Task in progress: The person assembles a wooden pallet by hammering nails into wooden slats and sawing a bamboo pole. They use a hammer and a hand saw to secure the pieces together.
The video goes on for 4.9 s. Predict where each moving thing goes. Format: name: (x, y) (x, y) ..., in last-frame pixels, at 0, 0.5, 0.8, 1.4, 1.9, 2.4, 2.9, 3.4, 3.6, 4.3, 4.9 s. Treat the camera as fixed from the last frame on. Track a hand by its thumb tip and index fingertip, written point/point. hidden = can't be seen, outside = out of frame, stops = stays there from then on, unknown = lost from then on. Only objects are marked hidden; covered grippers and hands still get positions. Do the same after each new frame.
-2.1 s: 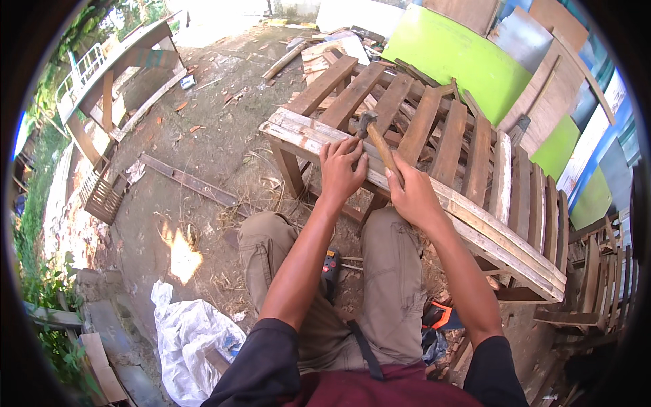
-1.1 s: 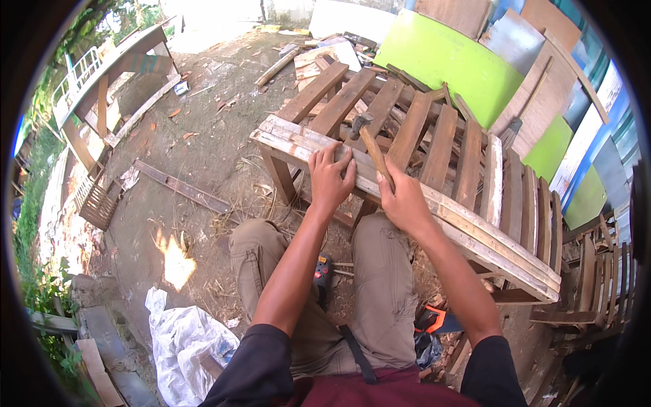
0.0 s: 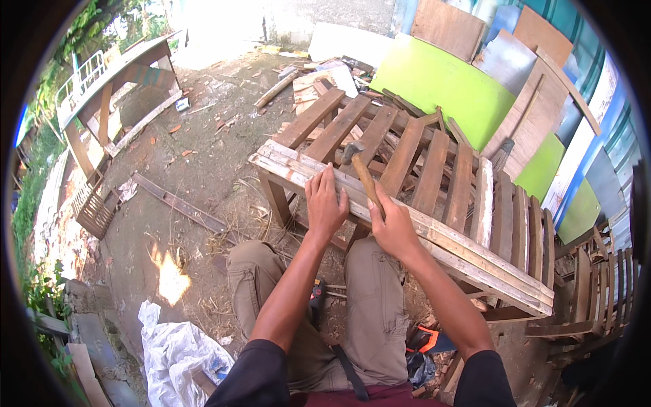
claw hammer with wooden handle: (364, 176) (360, 181) (364, 183) (382, 154) (358, 175) (377, 156) (365, 181) (402, 141) (371, 167) (367, 173) (359, 188)
left hand: (343, 190)/(328, 165) (339, 190)/(324, 164) (338, 189)/(325, 164) (342, 190)/(327, 166) (343, 190)/(328, 166) (338, 189)/(321, 161) (303, 183)/(288, 164) (308, 183)/(296, 162) (318, 183)/(306, 159) (323, 188)/(308, 162) (316, 187)/(299, 162)
right hand: (372, 205)/(376, 186) (370, 205)/(374, 186) (373, 205)/(378, 187) (374, 189)/(380, 172) (368, 196)/(375, 185) (372, 195)/(376, 198) (375, 196)/(382, 195) (385, 183)/(385, 192) (381, 193)/(385, 200) (371, 205)/(375, 214) (367, 216)/(373, 222)

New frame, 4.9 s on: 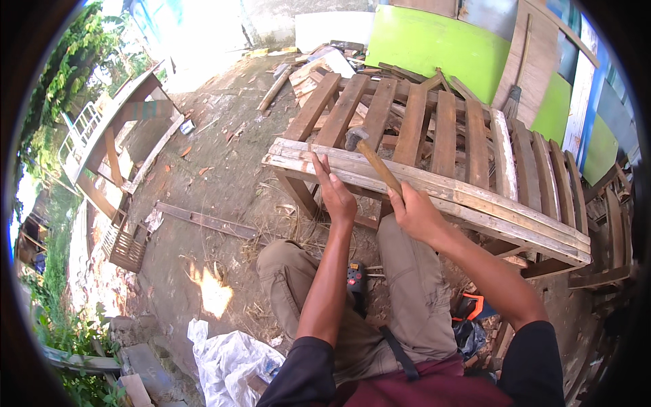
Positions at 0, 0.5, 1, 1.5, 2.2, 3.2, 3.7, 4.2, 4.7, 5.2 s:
claw hammer with wooden handle: (377, 165) (394, 153) (425, 176) (509, 274) (527, 282) (473, 346) hidden hidden hidden hidden
left hand: (335, 173)/(313, 152) (342, 169)/(327, 148) (379, 169)/(374, 153) (482, 200)/(482, 183) (500, 200)/(491, 190) (479, 295)/(485, 282) (458, 267)/(457, 264) (261, 264)/(258, 265) (214, 245)/(216, 252) (190, 245)/(200, 249)
right hand: (391, 191)/(399, 196) (404, 172)/(414, 184) (434, 203)/(440, 214) (489, 288)/(488, 292) (508, 290)/(503, 294) (459, 347)/(461, 351) (492, 269)/(495, 272) (323, 239)/(333, 240) (320, 263)/(332, 249) (326, 261)/(331, 241)

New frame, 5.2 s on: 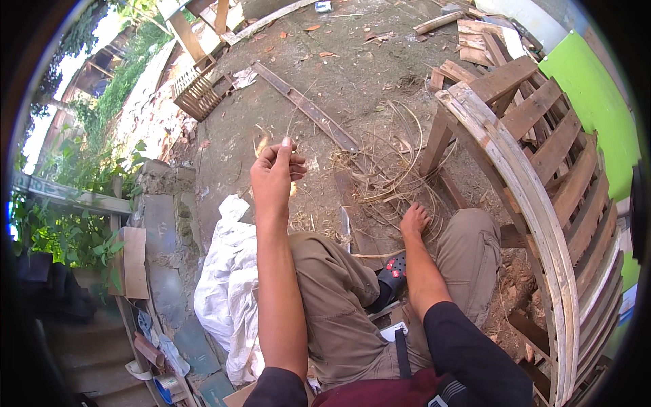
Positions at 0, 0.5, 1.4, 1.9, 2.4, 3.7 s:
long split bamboo pole: (338, 136) (317, 146) (304, 154) (301, 162) (318, 166) (338, 172)
left hand: (283, 142)/(292, 152) (281, 149)/(287, 156) (350, 183)/(345, 189) (359, 197)/(353, 200) (272, 201)/(288, 192) (320, 153)/(350, 157)
right hand: (398, 218)/(415, 204) (368, 210)/(378, 213) (381, 221)/(372, 228) (356, 244)/(371, 226) (386, 225)/(368, 233) (449, 319)/(417, 253)

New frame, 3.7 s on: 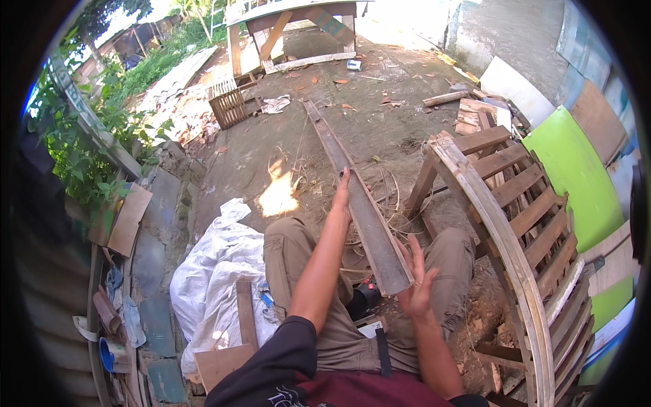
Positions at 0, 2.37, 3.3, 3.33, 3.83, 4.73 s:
long split bamboo pole: (351, 183) outside (458, 0) outside (595, 109) (575, 309)
left hand: (343, 165)/(361, 177) (452, 127)/(458, 65) (456, 67)/(484, 97) (463, 59)/(489, 91) (428, 65)/(448, 103) (533, 225)/(520, 233)
right hand: (433, 272)/(406, 237) (582, 88)/(565, 115) unknown

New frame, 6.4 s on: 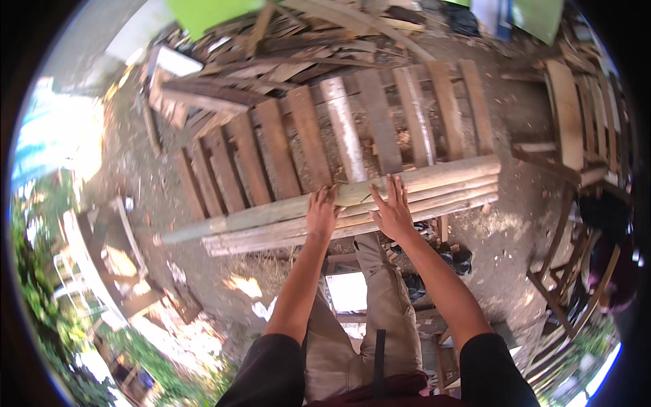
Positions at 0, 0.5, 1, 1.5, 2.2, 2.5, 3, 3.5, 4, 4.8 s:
long split bamboo pole: (331, 199) (303, 202) (294, 198) (282, 204) (364, 164) stops
hand saw with orange handle: (413, 218) (413, 218) (413, 218) (413, 218) (413, 218) (413, 218) (413, 218) (410, 210) (401, 213) (408, 255)
left hand: (342, 208)/(335, 185) (303, 234)/(274, 207) (261, 242)/(233, 213) (261, 241)/(235, 213) (277, 248)/(268, 225) (364, 238)/(368, 207) (388, 215)/(387, 176) (391, 212)/(390, 179) (391, 208)/(396, 183) (388, 208)/(390, 181)
right hand: (372, 213)/(371, 185) (375, 217)/(374, 181) (380, 216)/(384, 178) (292, 234)/(282, 207) (342, 267)/(358, 262) (379, 252)/(388, 252) (388, 215)/(392, 216) (377, 221)/(383, 216) (370, 219)/(380, 214) (395, 265)/(396, 265)

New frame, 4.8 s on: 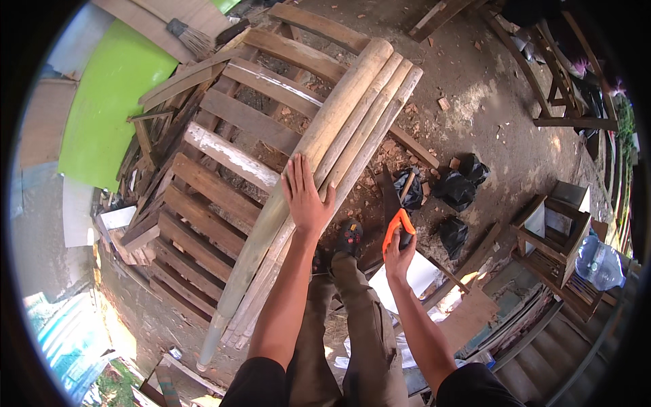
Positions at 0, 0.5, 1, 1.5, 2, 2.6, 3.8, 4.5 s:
long split bamboo pole: (292, 183) (292, 183) (292, 183) (292, 183) (270, 243) (263, 239) stops
hand saw with orange handle: (393, 207) (385, 195) (243, 334) (240, 372) (254, 357) (258, 346) (262, 349) (241, 336)
left hand: (331, 182)/(304, 156) (252, 312)/(227, 309) (228, 361)/(213, 360) (220, 354)/(204, 345) (219, 333)/(205, 324) (218, 325)/(214, 318) stops
right hand: (398, 229)/(401, 228) (404, 281)/(405, 299) (277, 373)/(285, 373) outside (266, 389)/(273, 388) (274, 377)/(281, 375) (278, 381)/(285, 381) (258, 366)/(264, 367)

